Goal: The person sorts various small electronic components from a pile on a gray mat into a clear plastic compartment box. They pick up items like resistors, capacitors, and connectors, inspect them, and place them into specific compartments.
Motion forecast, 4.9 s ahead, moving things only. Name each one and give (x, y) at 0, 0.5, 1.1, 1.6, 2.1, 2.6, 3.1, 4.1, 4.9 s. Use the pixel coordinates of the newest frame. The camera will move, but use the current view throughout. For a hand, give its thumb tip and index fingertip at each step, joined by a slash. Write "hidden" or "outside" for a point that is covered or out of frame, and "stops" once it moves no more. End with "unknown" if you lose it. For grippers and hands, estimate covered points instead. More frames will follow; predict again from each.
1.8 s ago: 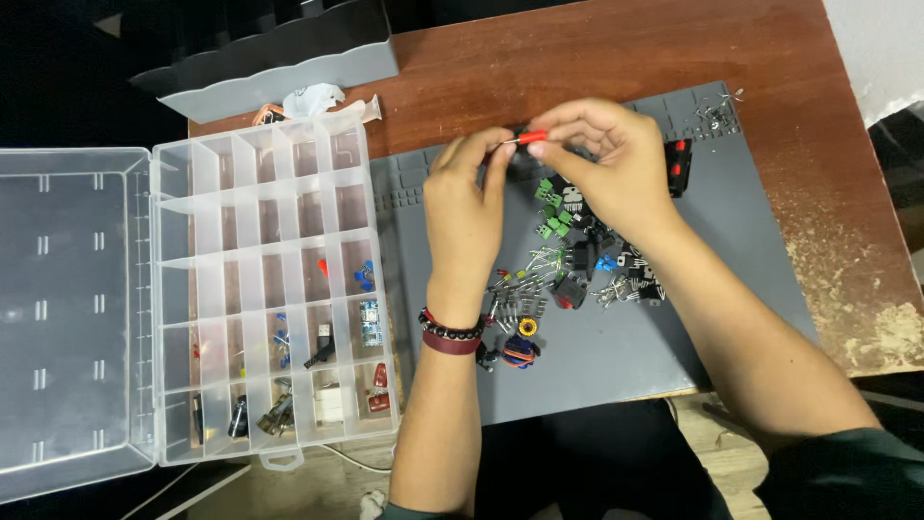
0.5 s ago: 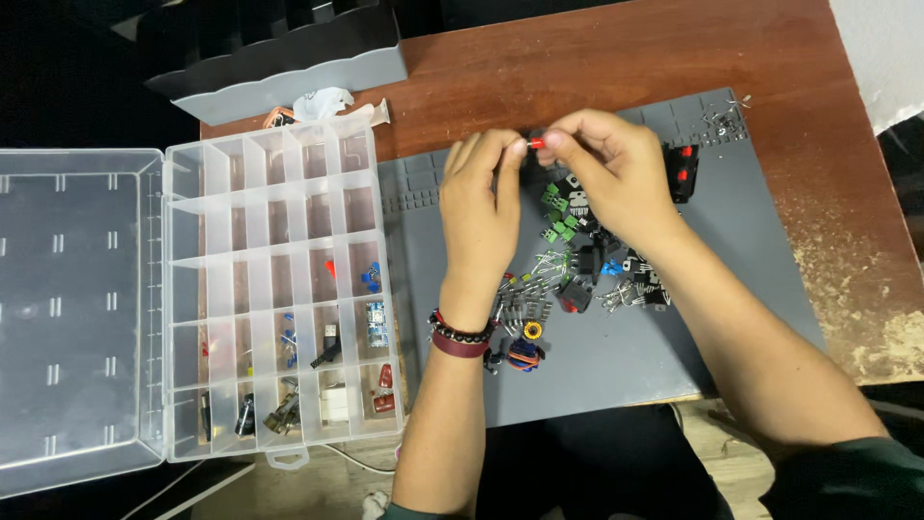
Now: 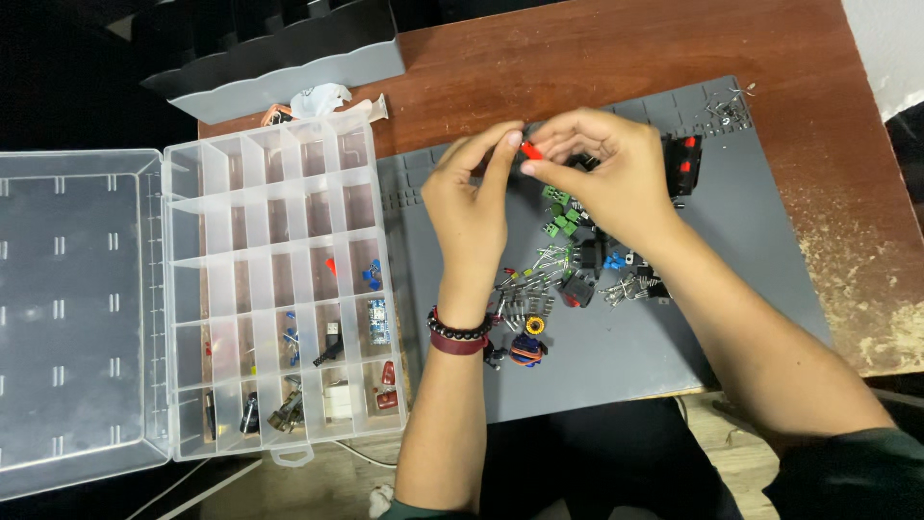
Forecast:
red plug with metal pin: (530, 149) (543, 128) (532, 142) (544, 129) (538, 135) (538, 141) (555, 130) (547, 133) (557, 133)
right hand: (526, 165)/(532, 137) (556, 124)/(547, 128) (536, 151)/(534, 145) (540, 142)/(543, 122) (530, 157)/(538, 104) (551, 126)/(540, 142) (568, 108)/(557, 159) (555, 121)/(543, 120) (542, 147)/(557, 128)

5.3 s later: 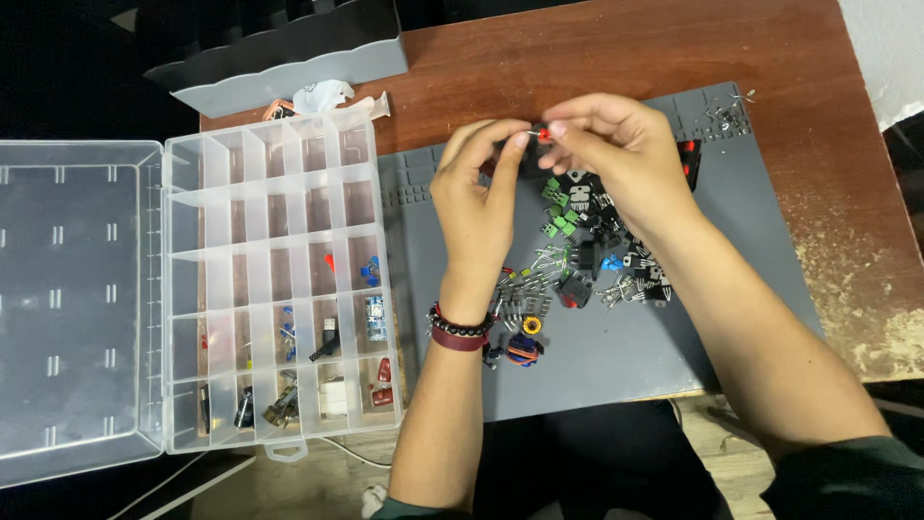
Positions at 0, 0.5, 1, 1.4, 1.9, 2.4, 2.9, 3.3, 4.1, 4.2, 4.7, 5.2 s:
red plug with metal pin: (543, 133) (545, 131) (371, 233) (339, 260) stops
black rectangular component: hidden hidden (474, 274) (474, 274) (474, 274) (497, 240) (530, 146) (526, 151) (526, 151) (522, 153) (527, 152) (542, 136)
left hand: (519, 136)/(529, 131) (522, 135)/(526, 131) (352, 244)/(349, 238) (308, 259)/(309, 252) (472, 288)/(465, 257) (506, 250)/(495, 221) (539, 151)/(538, 134) (518, 159)/(531, 143) (506, 147)/(513, 149) (502, 148)/(511, 153) (513, 145)/(523, 140) (520, 144)/(527, 133)
right hand: (555, 129)/(544, 119) (555, 122)/(556, 114) (550, 131)/(550, 132) (529, 154)/(532, 156) (531, 166)/(529, 165) (530, 165)/(530, 160) (547, 135)/(538, 146) (538, 159)/(534, 146) (539, 151)/(530, 138) (538, 153)/(529, 140) (524, 162)/(530, 143) (542, 139)/(553, 124)

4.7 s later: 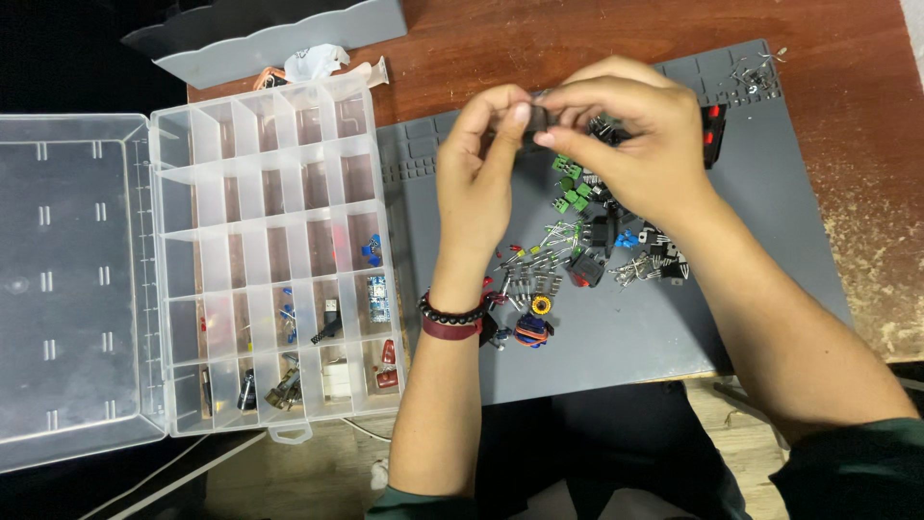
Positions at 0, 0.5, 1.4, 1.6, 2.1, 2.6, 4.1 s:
black rectangular component: (537, 118) (553, 100) (554, 94) (550, 101) (554, 95) (550, 99) (539, 104)
left hand: (522, 111)/(532, 106) (529, 109)/(537, 98) (533, 111)/(539, 95) (532, 109)/(540, 94) (526, 106)/(539, 81) (532, 114)/(534, 95) (523, 112)/(532, 103)
right hand: (534, 130)/(541, 108) (553, 104)/(566, 86) (553, 106)/(567, 84) (552, 103)/(565, 93) (559, 98)/(569, 102) (554, 99)/(558, 98) (556, 101)/(545, 88)

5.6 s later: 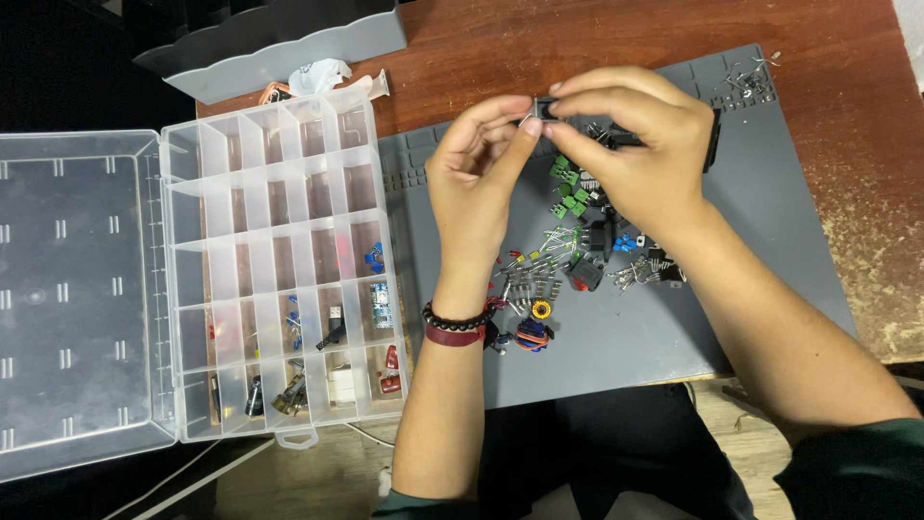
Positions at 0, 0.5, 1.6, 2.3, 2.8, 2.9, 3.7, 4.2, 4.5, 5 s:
left hand: (535, 126)/(524, 105) (505, 118)/(510, 103) (528, 122)/(530, 95) stops
right hand: (542, 114)/(555, 110) (545, 109)/(558, 106) (538, 122)/(539, 116) (540, 118)/(558, 86) (545, 125)/(546, 90) (549, 123)/(549, 90) (549, 119)/(541, 105) (536, 121)/(545, 107) (536, 124)/(539, 97) (544, 122)/(554, 84)

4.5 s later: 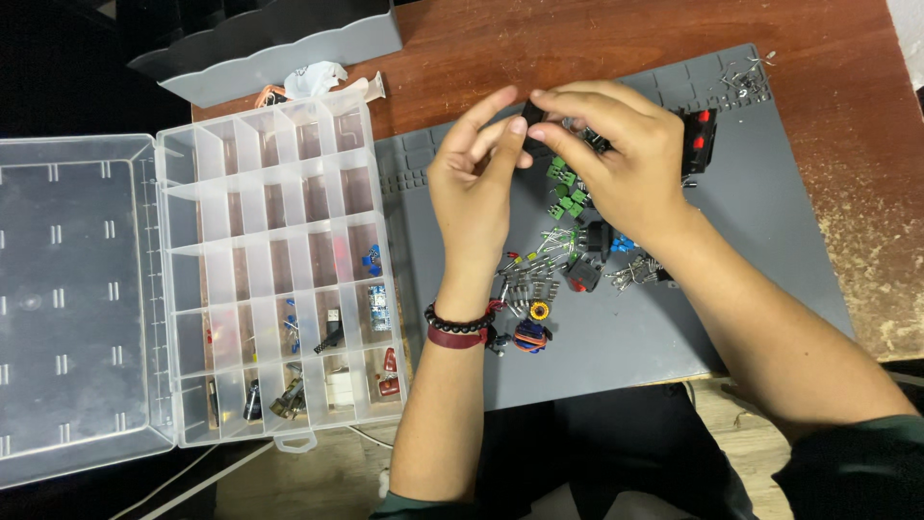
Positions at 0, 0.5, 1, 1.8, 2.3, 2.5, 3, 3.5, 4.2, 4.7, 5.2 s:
black rectangular component: (531, 113) (535, 114) (550, 104) (528, 119) (539, 116) (536, 112) (530, 120) (394, 306) (258, 370) (253, 350) (154, 381)
left hand: (518, 124)/(512, 92) (519, 124)/(514, 99) (530, 131)/(518, 76) (516, 129)/(511, 97) (548, 124)/(530, 102) (524, 122)/(524, 105) (512, 144)/(506, 119) (405, 322)/(390, 287) (274, 373)/(245, 350) (266, 356)/(243, 332) (174, 383)/(140, 361)
right hand: (532, 127)/(535, 100) (540, 125)/(549, 87) (550, 105)/(555, 94) (534, 128)/(535, 100) (547, 110)/(540, 100) (543, 117)/(544, 93) (550, 108)/(555, 90) (547, 105)/(553, 88) (549, 102)/(553, 94) (548, 110)/(548, 105) (546, 110)/(548, 105)

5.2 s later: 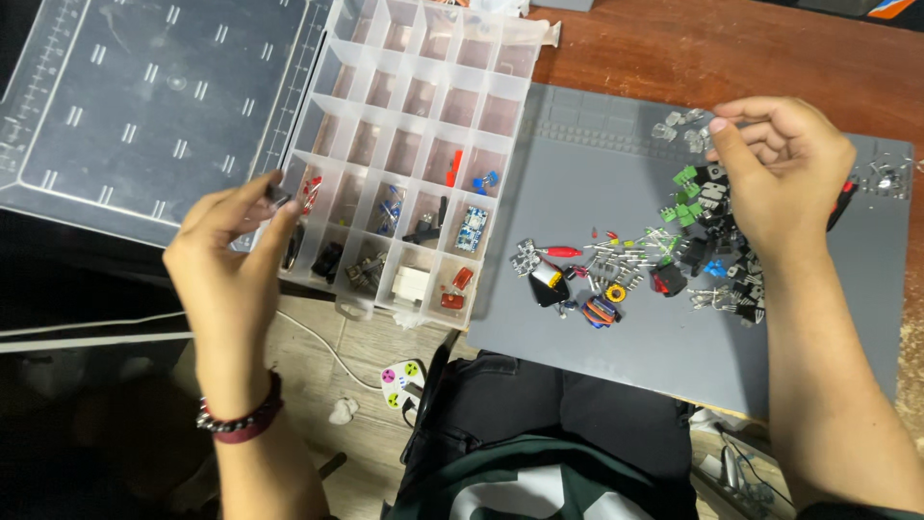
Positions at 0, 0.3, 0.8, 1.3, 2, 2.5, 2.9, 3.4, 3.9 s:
black rectangular component: (279, 195) (273, 239) (314, 250) (332, 254) stops
small silver and black metal component: (525, 257) (525, 257) (525, 257) (525, 257) (525, 257) (586, 208) (653, 154) (686, 120) (693, 126)
left hand: (295, 205)/(276, 172) (286, 250)/(271, 225) (325, 256)/(313, 235) (322, 249)/(312, 224) (519, 269)/(531, 242) (513, 257)/(517, 254) (652, 161)/(661, 148) (684, 133)/(685, 125) (677, 124)/(691, 116)
right hand: (716, 117)/(722, 113) (707, 121)/(712, 116) (705, 121)/(708, 118) (701, 124)/(705, 120) (703, 127)/(702, 122) (703, 130)/(700, 124) (710, 121)/(698, 117) (707, 124)/(709, 115) (683, 141)/(698, 111)

